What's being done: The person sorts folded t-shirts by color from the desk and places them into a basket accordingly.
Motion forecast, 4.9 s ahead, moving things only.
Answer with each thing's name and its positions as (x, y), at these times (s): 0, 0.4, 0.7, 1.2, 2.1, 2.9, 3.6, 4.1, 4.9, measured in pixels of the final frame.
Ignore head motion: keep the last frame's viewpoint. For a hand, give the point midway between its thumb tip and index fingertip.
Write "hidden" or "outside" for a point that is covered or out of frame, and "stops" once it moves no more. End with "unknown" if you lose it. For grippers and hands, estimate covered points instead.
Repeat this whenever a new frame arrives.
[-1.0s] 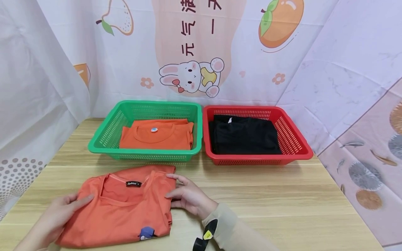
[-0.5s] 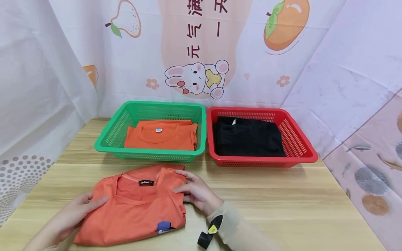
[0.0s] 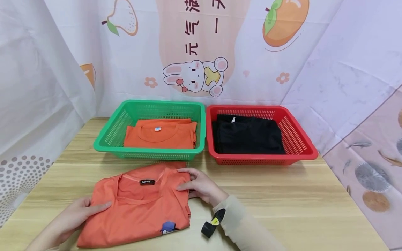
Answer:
folded coral-orange t-shirt with blue patch: (137, 206) (137, 207) (136, 205) (130, 204) (128, 184) (140, 140) (149, 115) (154, 116) (157, 127)
left hand: (106, 208) (105, 199) (105, 197) (98, 194) (89, 173) (101, 130) (114, 105) (120, 103) (126, 117)
right hand: (174, 181) (171, 183) (172, 181) (172, 176) (179, 155) (188, 118) (190, 98) (190, 101) (188, 115)

